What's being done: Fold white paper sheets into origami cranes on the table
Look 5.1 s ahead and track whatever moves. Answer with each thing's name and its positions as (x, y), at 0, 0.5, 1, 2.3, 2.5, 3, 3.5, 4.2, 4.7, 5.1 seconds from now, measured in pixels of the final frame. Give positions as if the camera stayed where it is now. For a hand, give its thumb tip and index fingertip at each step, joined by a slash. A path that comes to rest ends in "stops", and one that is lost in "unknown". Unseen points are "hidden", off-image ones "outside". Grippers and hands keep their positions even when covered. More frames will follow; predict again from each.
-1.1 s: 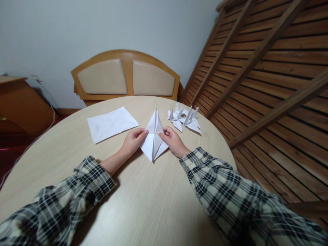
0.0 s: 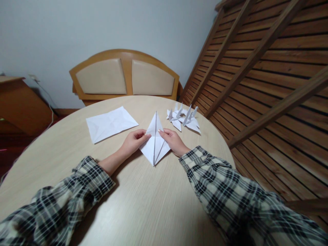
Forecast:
partly folded white origami paper: (155, 139) (155, 143) (155, 152) (159, 160) (158, 160) (155, 141) (154, 141) (150, 136) (152, 129) (151, 125)
left hand: (151, 136)/(151, 138) (151, 137)/(148, 140) (152, 137)/(147, 148) (145, 131)/(140, 141) (145, 130)/(140, 140) (146, 131)/(146, 134) (150, 138)/(149, 130) (144, 132)/(140, 120) (156, 145)/(154, 131) (152, 140)/(152, 128)
right hand: (158, 131)/(156, 134) (156, 135)/(157, 140) (153, 141)/(153, 144) (153, 146)/(161, 151) (153, 145)/(159, 150) (158, 132)/(157, 136) (157, 134)/(155, 131) (155, 136)/(157, 138) (156, 134)/(156, 130) (158, 130)/(151, 129)

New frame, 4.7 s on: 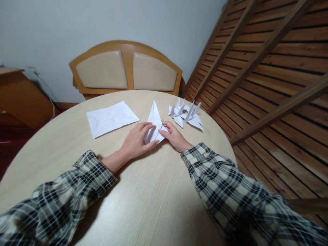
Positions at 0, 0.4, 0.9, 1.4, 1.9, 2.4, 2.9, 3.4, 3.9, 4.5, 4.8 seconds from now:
partly folded white origami paper: (154, 125) (153, 121) (148, 124) (152, 129) (153, 140) stops
left hand: (158, 141)/(157, 128) (154, 136)/(155, 124) (145, 128)/(143, 123) (147, 127)/(147, 127) (143, 129)/(147, 121) (150, 138)/(155, 133) (153, 143)/(156, 139) (156, 150)/(157, 137) (156, 154)/(158, 136) (155, 157)/(160, 140) (156, 157)/(159, 140)
right hand: (158, 130)/(158, 126) (161, 126)/(153, 125) (158, 133)/(155, 127) (161, 129)/(158, 127) (160, 136)/(156, 137) (160, 137)/(156, 135) (161, 138)/(158, 137) (163, 136)/(160, 139) (169, 139)/(162, 135) (168, 141)/(163, 140) (166, 140)/(161, 138)

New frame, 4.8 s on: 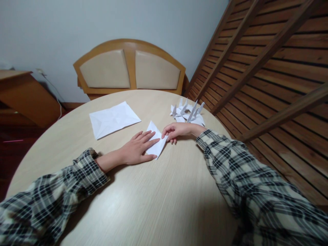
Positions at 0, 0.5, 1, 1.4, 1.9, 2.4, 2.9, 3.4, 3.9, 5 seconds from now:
left hand: (156, 158)/(160, 140) (157, 157)/(157, 136) (156, 157)/(154, 133) (155, 158)/(160, 137) (155, 160)/(164, 150) (151, 164)/(162, 156) (151, 166)/(163, 156) (150, 165)/(162, 156) (139, 138)/(143, 138) (141, 141)/(145, 142)
right hand: (167, 141)/(162, 139) (163, 141)/(162, 140) (159, 139)/(161, 137) (158, 139)/(161, 137) (158, 140)/(162, 137) (157, 137)/(162, 136) (161, 131)/(159, 131) (161, 145)/(153, 143) (162, 146)/(153, 142) (156, 147)/(149, 144)

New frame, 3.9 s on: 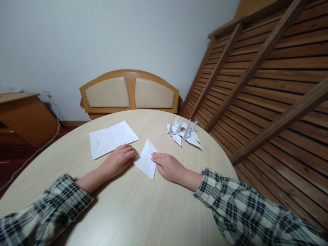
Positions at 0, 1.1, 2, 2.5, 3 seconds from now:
left hand: (136, 157)/(139, 157) (137, 160)/(141, 161) (142, 157)/(143, 154) (145, 161)/(144, 162) (147, 175)/(145, 162)

